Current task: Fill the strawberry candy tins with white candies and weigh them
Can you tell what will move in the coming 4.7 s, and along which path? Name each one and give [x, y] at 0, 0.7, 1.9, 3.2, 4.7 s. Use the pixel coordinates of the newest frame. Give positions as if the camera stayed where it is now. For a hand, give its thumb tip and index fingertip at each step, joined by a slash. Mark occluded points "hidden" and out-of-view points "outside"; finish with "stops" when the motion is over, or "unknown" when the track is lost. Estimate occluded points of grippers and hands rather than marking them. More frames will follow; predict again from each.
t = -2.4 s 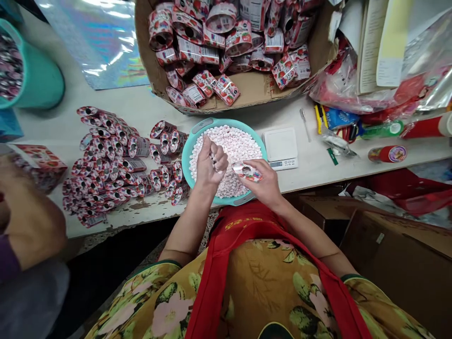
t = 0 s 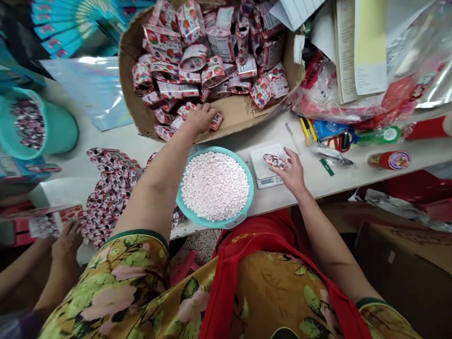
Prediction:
strawberry candy tin: hidden [256, 211] [222, 194] [212, 185] [272, 213]
right hand: [274, 166]/[283, 151] [249, 216]/[253, 201] [213, 200]/[211, 188] [204, 195]/[207, 181] [262, 220]/[267, 206]

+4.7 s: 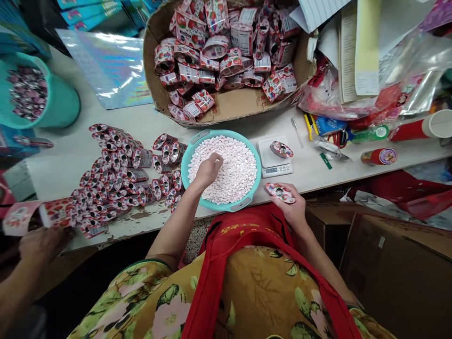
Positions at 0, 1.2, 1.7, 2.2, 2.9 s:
strawberry candy tin: [280, 193] [316, 192] [316, 190] [316, 191] [311, 189]
right hand: [272, 198]/[276, 186] [310, 191]/[314, 184] [308, 187]/[314, 180] [311, 191]/[315, 184] [304, 188]/[311, 181]

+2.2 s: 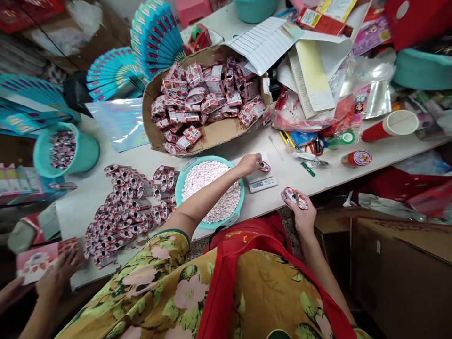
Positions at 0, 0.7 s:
left hand: [260, 167]/[262, 165] [237, 158]/[234, 158]

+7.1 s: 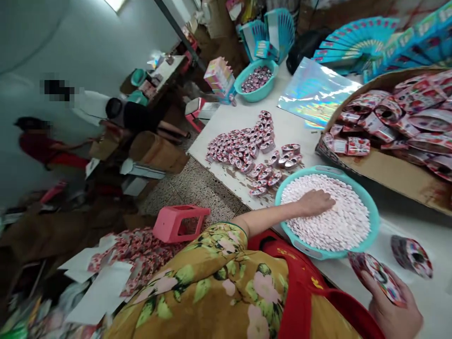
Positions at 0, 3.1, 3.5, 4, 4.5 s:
strawberry candy tin: [378, 278] [389, 292] [396, 322] [390, 313] [416, 313]
left hand: [329, 204]/[328, 203] [331, 185]/[327, 196] [323, 189]/[313, 195] [333, 205]/[322, 203] [352, 184]/[339, 197]
right hand: [360, 266]/[378, 261] [376, 280]/[394, 287] [385, 313]/[403, 319] [385, 310]/[402, 316] [407, 303]/[420, 313]

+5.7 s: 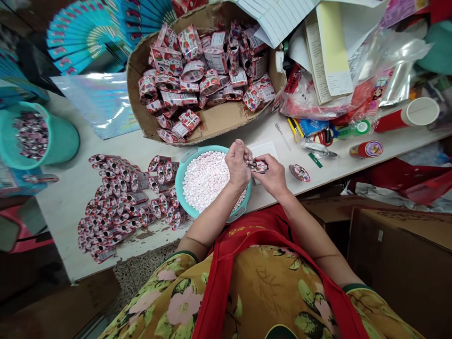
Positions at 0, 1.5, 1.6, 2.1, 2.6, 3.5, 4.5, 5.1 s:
strawberry candy tin: [258, 167] [267, 154] stops
strawberry candy tin: [252, 98] [236, 119] [242, 165] [253, 193] [234, 188] [217, 182] [222, 181] [234, 180]
left hand: [238, 137]/[244, 154] [243, 114]/[229, 101] [244, 156]/[235, 147] [224, 175]/[218, 168] [198, 168]/[203, 174] [190, 163]/[198, 174] [193, 159]/[205, 171] [217, 168]/[218, 170]
right hand: [252, 169]/[255, 163] [291, 166]/[298, 154] [255, 186]/[267, 159] [244, 202]/[247, 187] [224, 196]/[226, 183] [212, 190]/[212, 181] [214, 188]/[213, 179] [228, 187]/[227, 176]

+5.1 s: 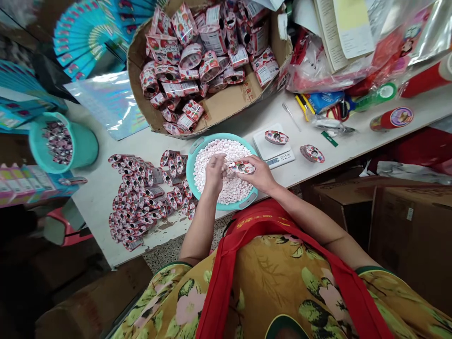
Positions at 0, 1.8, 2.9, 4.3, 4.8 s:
strawberry candy tin: [276, 137] [153, 159] [156, 159] stops
strawberry candy tin: [244, 168] [273, 143] stops
left hand: [225, 155]/[226, 157] [153, 152]/[157, 162] [270, 136]/[269, 139] [223, 165]/[224, 168] [266, 130]/[263, 142]
right hand: [238, 174]/[235, 162] [316, 162]/[334, 152] [267, 145]/[268, 138] [311, 165]/[320, 161] [311, 165]/[318, 160]

